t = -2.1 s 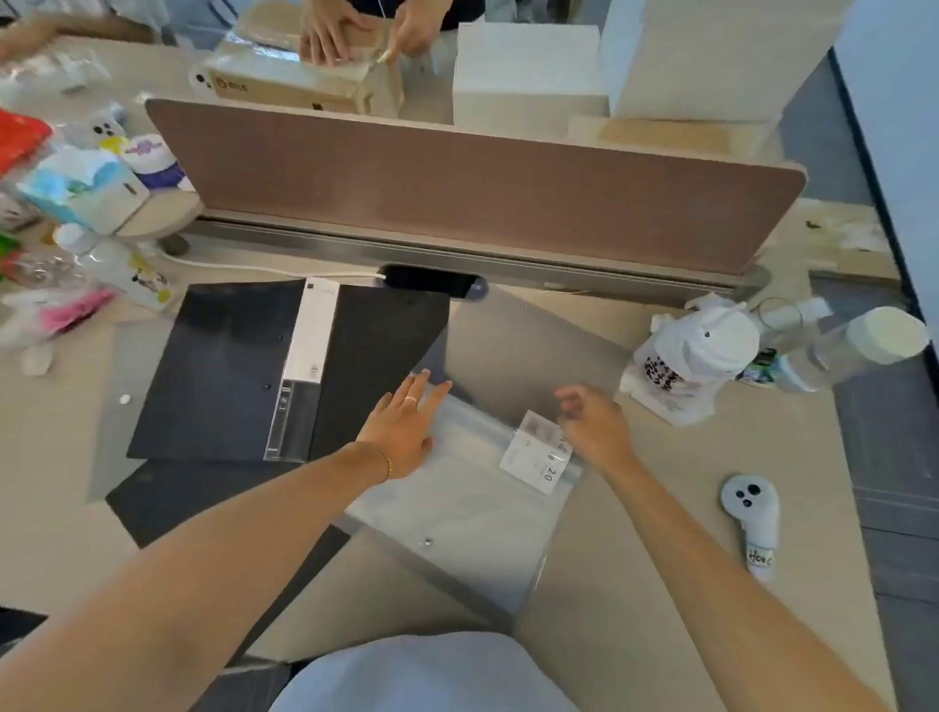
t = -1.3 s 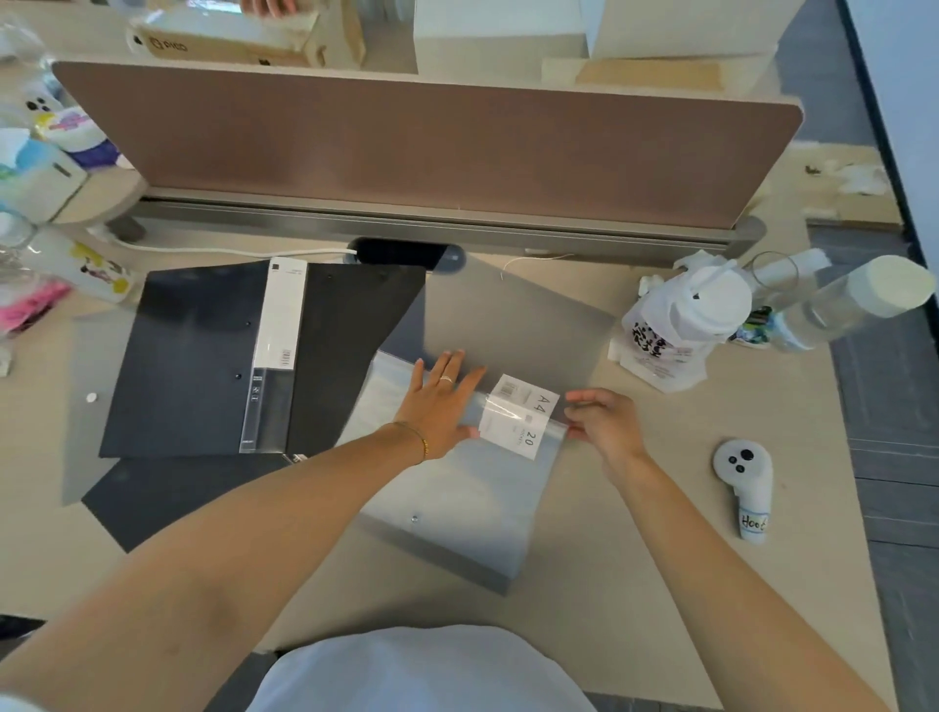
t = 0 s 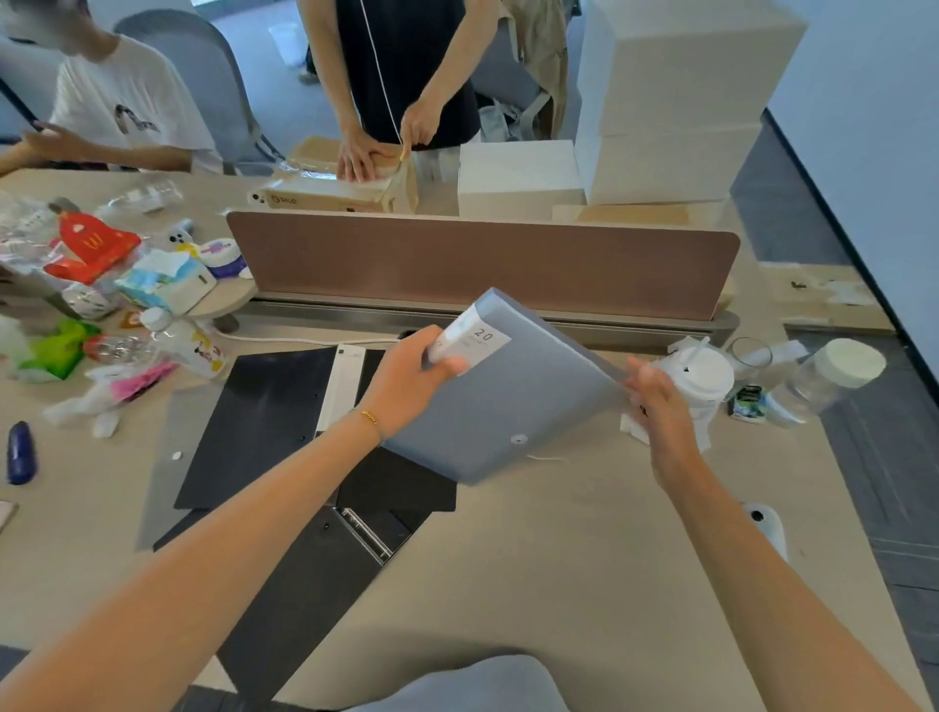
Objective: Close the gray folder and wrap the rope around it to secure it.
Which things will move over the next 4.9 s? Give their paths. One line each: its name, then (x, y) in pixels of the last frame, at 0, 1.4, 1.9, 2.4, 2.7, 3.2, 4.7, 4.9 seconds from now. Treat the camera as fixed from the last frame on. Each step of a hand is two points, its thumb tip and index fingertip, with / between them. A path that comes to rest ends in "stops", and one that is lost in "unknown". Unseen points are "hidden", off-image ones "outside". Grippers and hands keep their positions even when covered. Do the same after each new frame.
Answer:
gray translucent folder with string: (502, 389) (502, 474) (502, 472) stops
left hand: (462, 358)/(449, 362) (456, 469)/(456, 452) (530, 516)/(520, 454) (520, 517)/(518, 453) stops
right hand: (642, 362)/(620, 363) (566, 491)/(587, 492) (566, 490)/(587, 506) (582, 462)/(581, 464) (563, 451)/(560, 457) (545, 478)/(548, 482) (585, 464)/(581, 470) (555, 446)/(551, 453)

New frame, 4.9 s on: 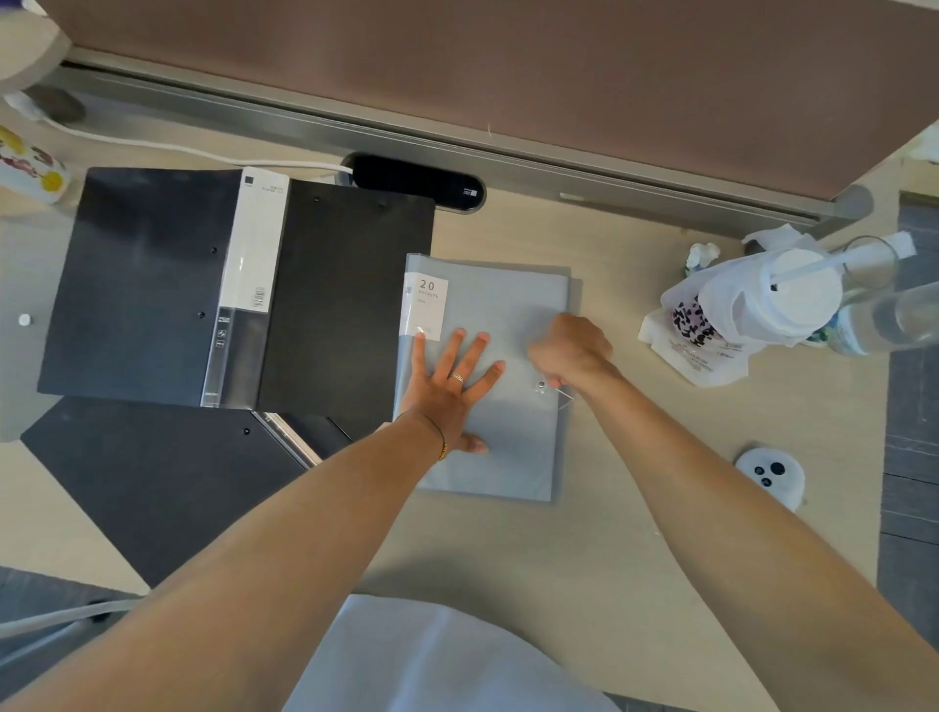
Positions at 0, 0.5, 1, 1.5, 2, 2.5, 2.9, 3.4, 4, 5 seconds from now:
gray translucent folder with string: (481, 377) (481, 376) (480, 376) (478, 375) (481, 377) (478, 375) (477, 379) (478, 379) (483, 383) (597, 460)
left hand: (491, 440)/(498, 356) (492, 439)/(497, 355) (491, 440)/(498, 356) (492, 440)/(499, 356) (491, 440)/(497, 356) (492, 440)/(500, 357) (491, 441)/(497, 357) (490, 440)/(498, 357) (446, 401)/(414, 347) (526, 477)/(540, 432)
right hand: (552, 362)/(545, 369) (551, 408)/(557, 411) (553, 365)/(544, 369) (544, 406)/(547, 415) (558, 370)/(548, 379) (532, 372)/(532, 369) (523, 369)/(555, 385) (550, 376)/(545, 385) (557, 424)/(553, 385) (638, 525)/(638, 475)

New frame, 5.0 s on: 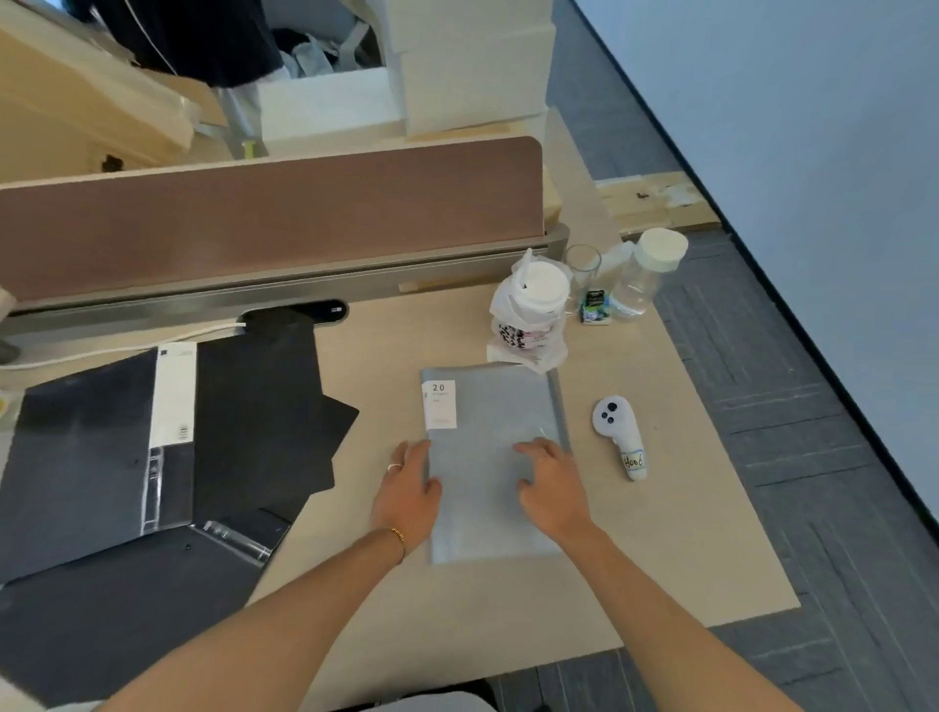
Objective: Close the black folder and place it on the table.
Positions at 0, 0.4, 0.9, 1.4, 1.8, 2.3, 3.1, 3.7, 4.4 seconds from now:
gray translucent folder with string: (494, 460) (499, 424) stops
black folder with white spine label: (169, 440) (169, 440) (169, 440) (172, 437) (159, 441) (99, 444) outside (95, 444) (412, 451)
left hand: (428, 481)/(430, 444) (276, 475)/(269, 436) (139, 516)/(100, 487) (163, 513)/(103, 491) (162, 517)/(103, 492) (126, 487)/(51, 471) outside outside (357, 440)/(326, 403)
right hand: (530, 486)/(517, 450) (396, 455)/(370, 425) (238, 456)/(219, 435) (182, 364)/(167, 344) (160, 340)/(143, 331) (73, 340)/(53, 330) outside (182, 398)/(189, 348) (490, 435)/(482, 410)

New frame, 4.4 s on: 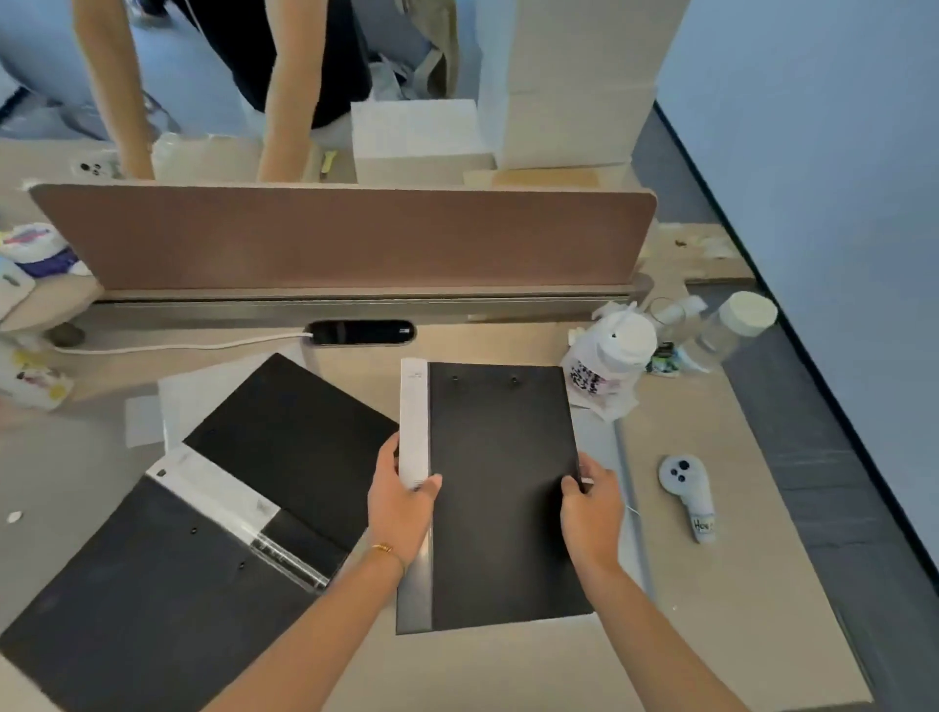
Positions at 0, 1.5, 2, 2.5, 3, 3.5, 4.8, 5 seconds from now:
black folder with white spine label: (491, 492) (583, 433) stops
black folder with white spine label: (227, 521) (227, 521) (227, 521) (247, 532) (256, 525) (260, 524) (241, 533) (209, 528)
left hand: (440, 476)/(409, 433) (402, 481)/(372, 438) (189, 542)/(140, 513) (198, 554)/(158, 536) (213, 535)/(169, 527) (225, 532)/(176, 525) (215, 526)/(156, 522) (187, 522)/(110, 518)
right hand: (571, 484)/(565, 457) (498, 477)/(493, 435) (310, 490)/(287, 453) (318, 418)/(316, 387) (328, 398)/(331, 372) (340, 389)/(351, 383) (195, 408)/(202, 418) (164, 392)/(176, 408)

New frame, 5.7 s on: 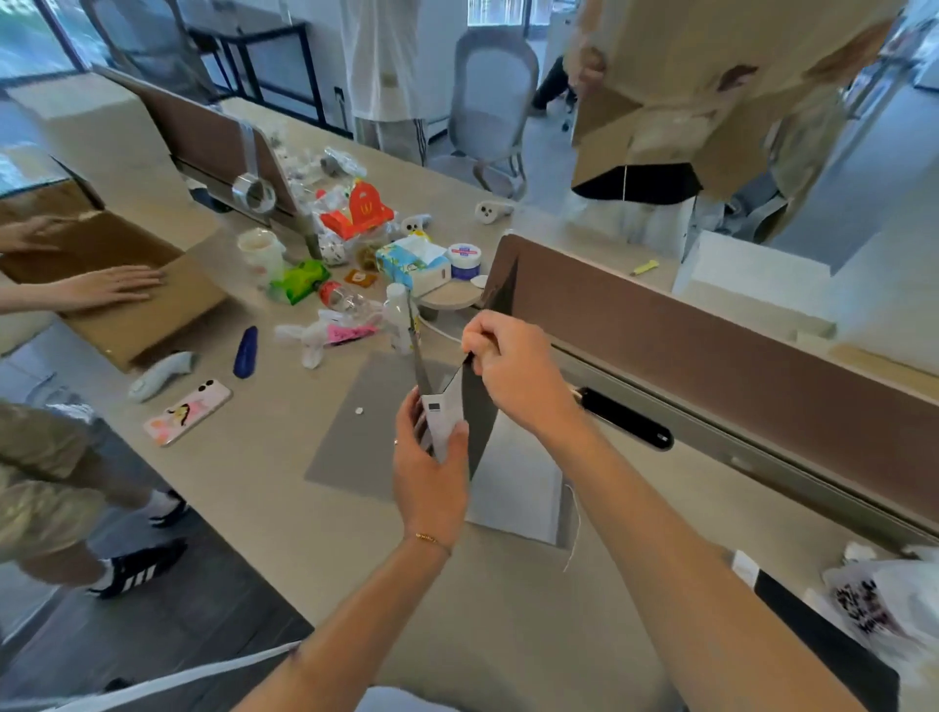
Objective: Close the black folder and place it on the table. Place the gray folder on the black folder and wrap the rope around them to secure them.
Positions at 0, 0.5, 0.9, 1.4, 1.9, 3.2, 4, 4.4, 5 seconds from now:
black folder with white spine label: (455, 389) (492, 428) (529, 446) (614, 489) (760, 663) outside (783, 663) stops
gray translucent folder with string: (418, 448) (418, 448) (418, 448) (418, 448) (418, 448) (418, 448) (418, 448) (418, 448) (441, 433)
left hand: (461, 423)/(425, 393) (446, 420)/(448, 404) (449, 404)/(452, 382) (543, 439)/(540, 413) (696, 561)/(687, 534) (730, 652)/(729, 611) (541, 490)/(548, 460) (410, 456)/(416, 427) (332, 458)/(330, 441)
right hand: (476, 335)/(462, 353) (518, 387)/(512, 342) (615, 444)/(606, 422) (712, 488)/(687, 487) (877, 705)/(863, 681) outside (653, 561)/(653, 508) (514, 476)/(507, 435) (425, 473)/(414, 448)

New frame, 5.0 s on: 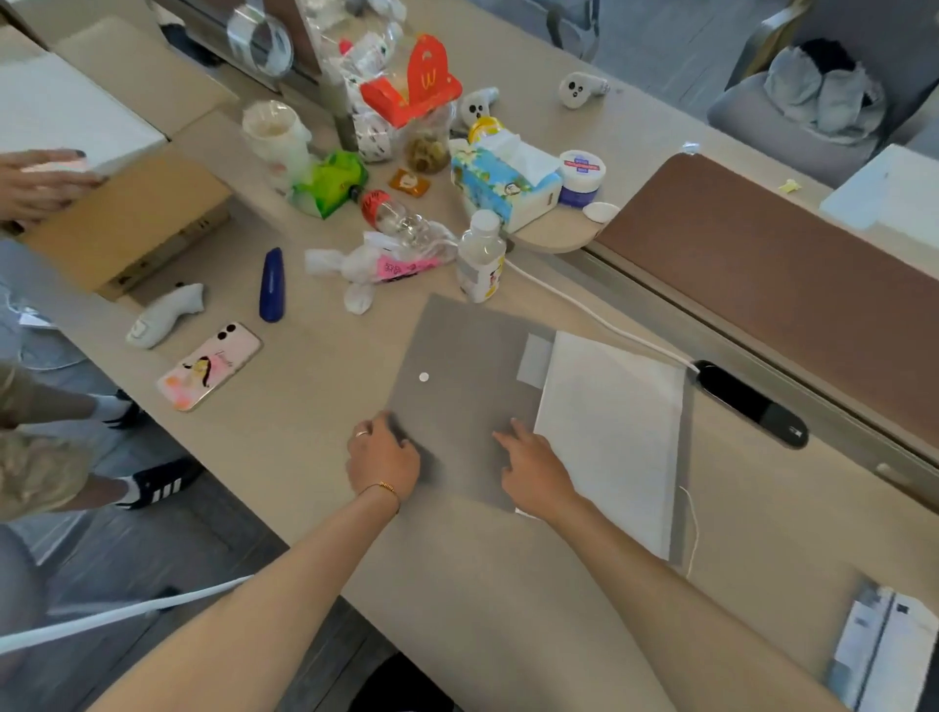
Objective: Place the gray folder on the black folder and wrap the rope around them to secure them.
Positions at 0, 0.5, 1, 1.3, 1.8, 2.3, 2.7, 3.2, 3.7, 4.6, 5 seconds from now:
gray translucent folder with string: (536, 421) (538, 426) (537, 435) (592, 466) (577, 467) (571, 464) (560, 461) (561, 465) stops
left hand: (399, 444)/(392, 418) (386, 422)/(386, 407) (432, 435)/(438, 415) (568, 488)/(563, 436) (643, 573)/(630, 515) (628, 576)/(613, 516) (622, 577)/(599, 510) (606, 509)/(590, 442) (606, 538)/(600, 450) (593, 564)/(592, 452) (593, 563)/(593, 452)
right hand: (516, 469)/(496, 431) (510, 482)/(496, 444) (536, 508)/(523, 461) (602, 491)/(587, 454) (663, 541)/(666, 559) (648, 553)/(648, 541) (672, 548)/(668, 557) (680, 548)/(681, 554) (719, 531)/(729, 535) (620, 504)/(617, 503) (664, 504)/(661, 511)

